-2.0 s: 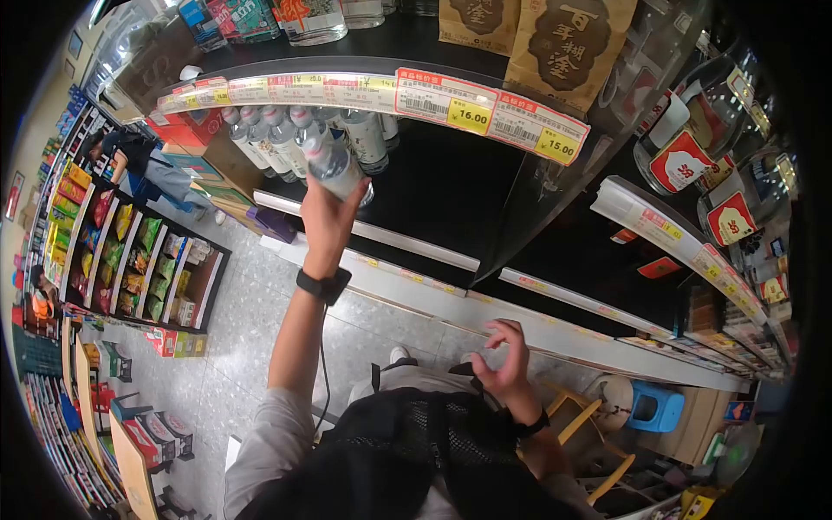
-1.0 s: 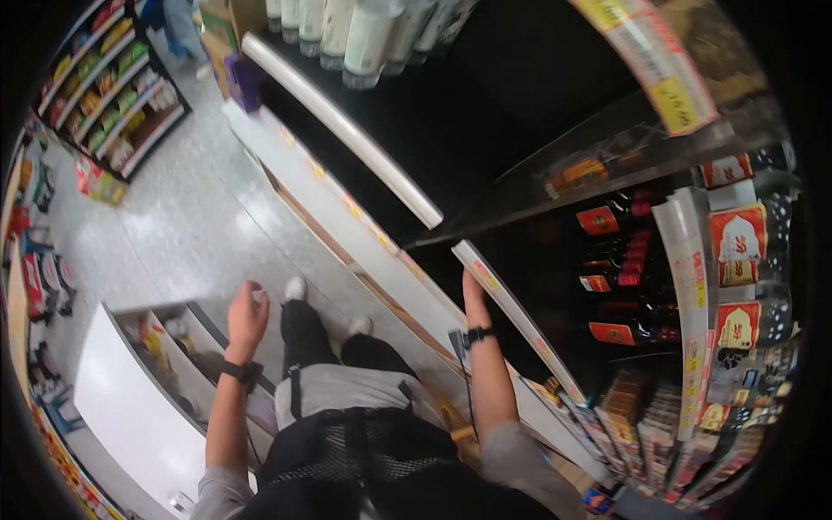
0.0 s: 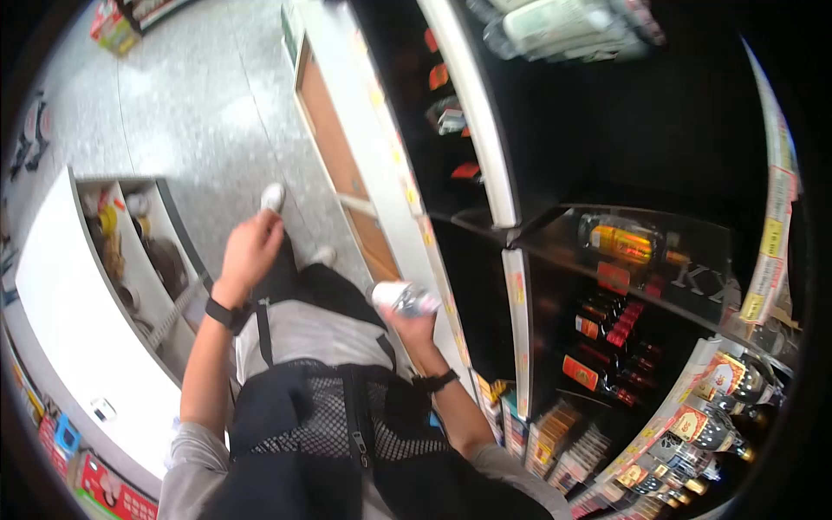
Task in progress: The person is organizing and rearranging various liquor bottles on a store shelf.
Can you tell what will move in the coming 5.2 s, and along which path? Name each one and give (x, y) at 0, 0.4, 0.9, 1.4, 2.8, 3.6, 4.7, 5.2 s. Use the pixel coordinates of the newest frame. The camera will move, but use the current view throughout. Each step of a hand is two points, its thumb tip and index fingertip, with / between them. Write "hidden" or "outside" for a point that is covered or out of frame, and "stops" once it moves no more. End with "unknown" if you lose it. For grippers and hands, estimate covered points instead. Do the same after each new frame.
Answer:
clear bottle with white label and pink cap: (404, 300) (567, 186) (616, 88) (597, 82) hidden hidden hidden hidden
clear bottle with pale label and pink cap: hidden hidden hidden hidden (463, 310) (611, 64) hidden hidden
left hand: (281, 226)/(276, 222) (286, 130)/(283, 127) (256, 76)/(254, 77) (240, 96)/(236, 99) (317, 119)/(310, 118) (245, 86)/(243, 89) (225, 178)/(224, 181) (235, 304)/(234, 306)
right hand: (387, 306)/(401, 290) (563, 131)/(618, 154) (609, 71)/(636, 95) (455, 242)/(455, 239) (464, 307)/(483, 312) (651, 57)/(665, 64) (426, 319)/(429, 316) (511, 239)/(530, 258)

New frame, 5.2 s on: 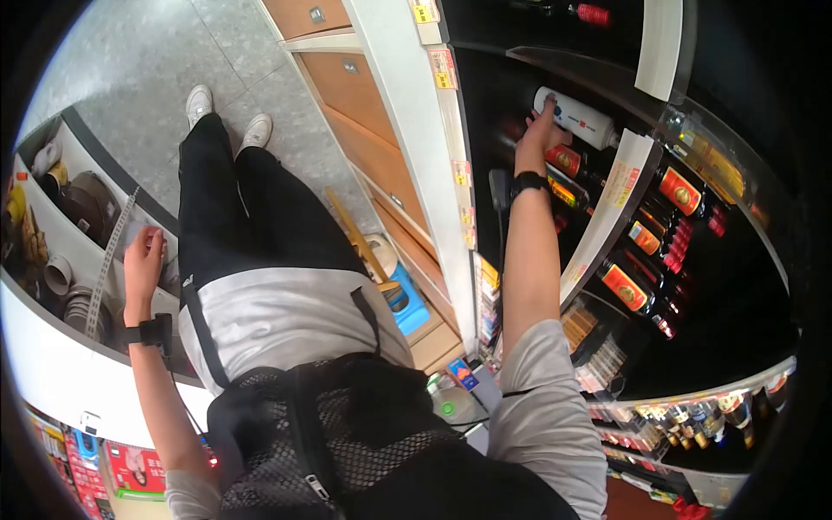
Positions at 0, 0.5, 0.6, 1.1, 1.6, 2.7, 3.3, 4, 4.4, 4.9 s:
white liquor bottle: (576, 120) (585, 82) (587, 75) hidden hidden hidden hidden hidden (575, 59) (575, 59)
dark flask with red label: (567, 162) (567, 162) (567, 162) (567, 162) (566, 149) (573, 99) stops
amber flask with yellow label: (567, 191) (567, 191) (567, 191) (567, 191) (567, 191) (567, 191) (560, 179) (570, 135) stops
left hand: (157, 231)/(159, 234) (154, 261)/(156, 264) (154, 262)/(157, 264) (154, 255)/(157, 256) (164, 252)/(167, 256) (163, 253)/(166, 256) (172, 250)/(175, 252) (171, 252)/(176, 255) (171, 248)/(174, 252) (175, 244)/(177, 248)
right hand: (547, 98)/(563, 127) (566, 65)/(580, 91) (559, 63)/(578, 79) (546, 112)/(549, 131) (549, 129)/(548, 145) (553, 137)/(546, 139) (555, 157)/(550, 171) (525, 183)/(528, 199) (541, 201)/(530, 205) (539, 195)/(540, 200)

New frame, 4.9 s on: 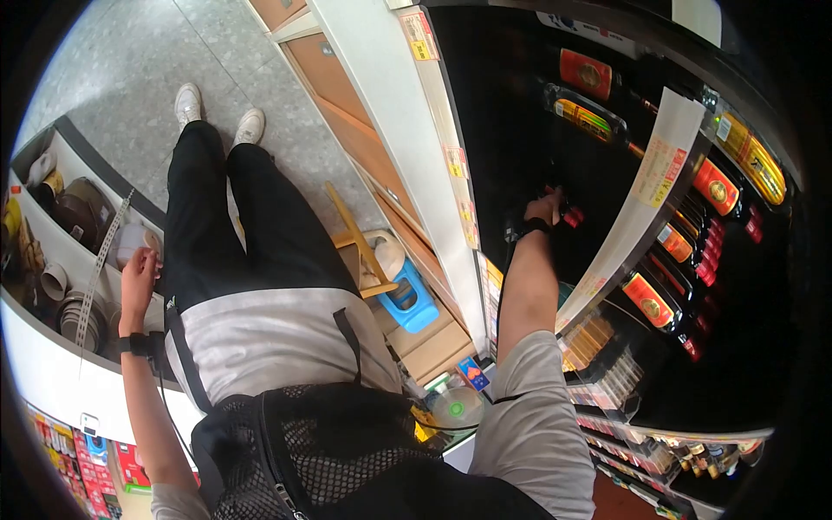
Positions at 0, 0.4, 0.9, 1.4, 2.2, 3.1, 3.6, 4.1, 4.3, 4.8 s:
small dark bottle with red cap: (560, 207) (562, 204) (565, 198) (575, 162) (570, 151) hidden hidden hidden hidden hidden
left hand: (152, 250)/(155, 255) (147, 251)/(151, 257) (147, 242)/(151, 247) (148, 242)/(151, 247) (140, 233)/(144, 236) (58, 189)/(65, 194) (47, 194)/(56, 193) (40, 153)/(49, 151) (40, 138)/(49, 138) unknown
right hand: (552, 187)/(553, 193) (548, 190)/(558, 188) (560, 175)/(555, 181) (576, 134)/(575, 152) (548, 128)/(565, 152) unknown

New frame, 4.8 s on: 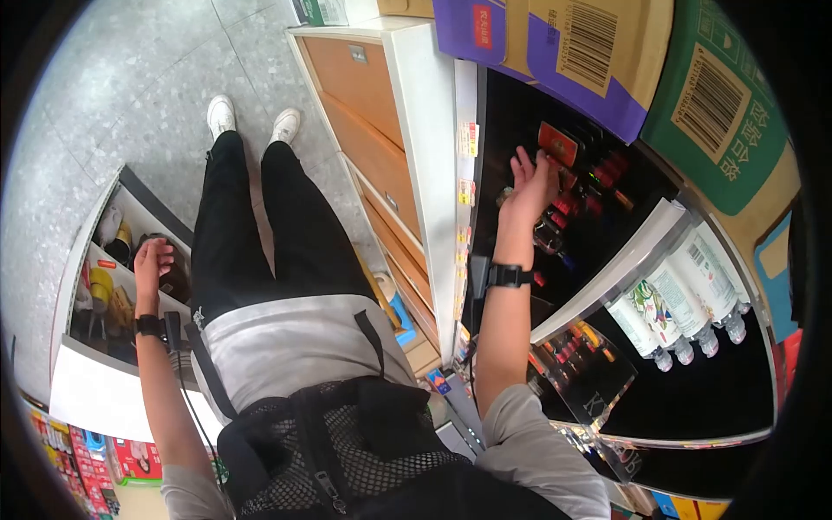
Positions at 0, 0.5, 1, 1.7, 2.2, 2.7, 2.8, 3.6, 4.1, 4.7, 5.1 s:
greenish glass bottle with blue cap: (543, 231) (543, 231) (543, 231) (530, 221) (517, 222) (557, 111) (559, 105) hidden hidden hidden hidden
left hand: (152, 241)/(162, 240) (157, 232)/(167, 233) (150, 234)/(159, 235) (151, 230)/(160, 231) (148, 230)/(157, 232) (147, 230)/(157, 231) (146, 230)/(156, 232) (147, 232)/(157, 233) (159, 230)/(169, 233) (166, 214)/(175, 218) (167, 221)/(176, 225)
right hand: (540, 154)/(551, 159) (482, 237)/(491, 231) (491, 246)/(498, 244) (534, 237)/(536, 254) (529, 220)/(526, 220) (572, 105)/(572, 114) (572, 87)/(574, 93) (596, 71)/(601, 77) (533, 193)/(547, 191) (595, 208)/(600, 204) (592, 192)/(592, 193)

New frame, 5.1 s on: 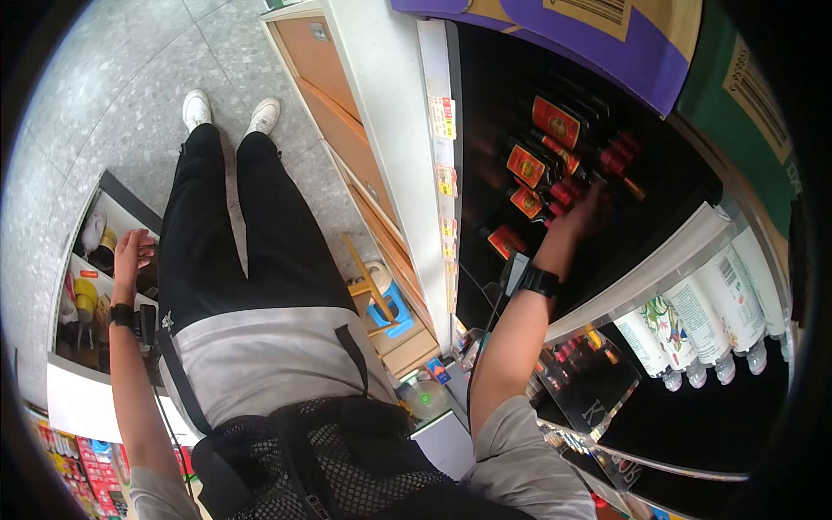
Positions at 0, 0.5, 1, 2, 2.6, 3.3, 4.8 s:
greenish glass bottle with blue cap: hidden hidden hidden (549, 234) (543, 237) (528, 226) (580, 80)
left hand: (136, 229)/(146, 231) (138, 230)/(148, 233) (145, 219)/(153, 223) (144, 212)/(153, 217) (144, 208)/(152, 213) (141, 211)/(149, 214) (121, 236)/(129, 237)
right hand: (598, 180)/(597, 180) (615, 218)/(614, 222) (614, 201)/(618, 207) (580, 240)/(587, 241) (566, 257)/(576, 253) (553, 264)/(568, 256) (654, 114)/(661, 123)

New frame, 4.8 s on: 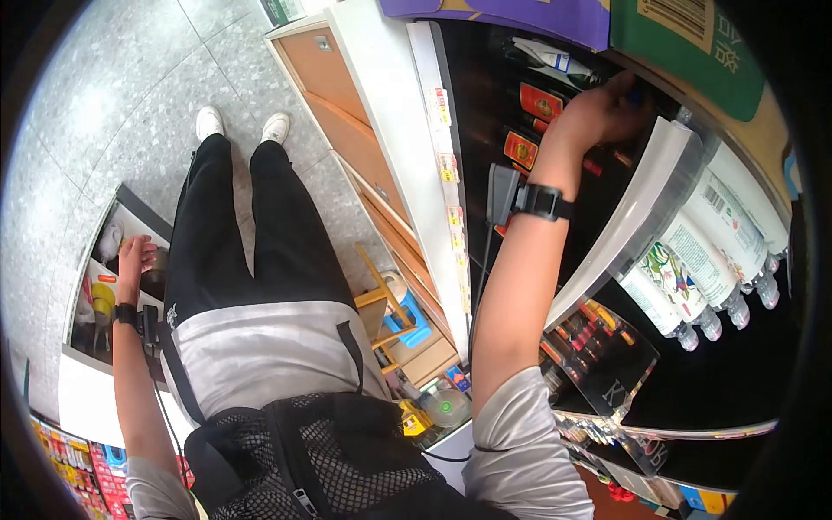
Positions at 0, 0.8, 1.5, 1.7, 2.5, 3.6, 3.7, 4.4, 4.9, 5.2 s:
greenish glass bottle with blue cap: (556, 62) (570, 44) (570, 44) (570, 44) (570, 44) (570, 44) (570, 44) hidden hidden hidden
amber flask with yellow label: hidden hidden hidden hidden hidden (532, 215) (529, 216) (525, 110) (550, 54) (550, 51)
left hand: (141, 236)/(149, 238) (151, 238)/(160, 241) (164, 226)/(172, 230) (168, 223)/(175, 228) (171, 212)/(178, 218) (165, 208)/(172, 213) (161, 206)/(168, 212) (138, 221)/(147, 225) (141, 232)/(150, 235) (145, 229)/(154, 231)
right hand: (620, 75)/(631, 85) (616, 83)/(637, 72) (611, 166)/(633, 167) (624, 161)/(637, 162) (600, 188)/(608, 176) (574, 242)/(587, 244) (569, 249)/(583, 250) (598, 143)/(623, 138) (621, 73)/(623, 63) (617, 61)/(621, 65)

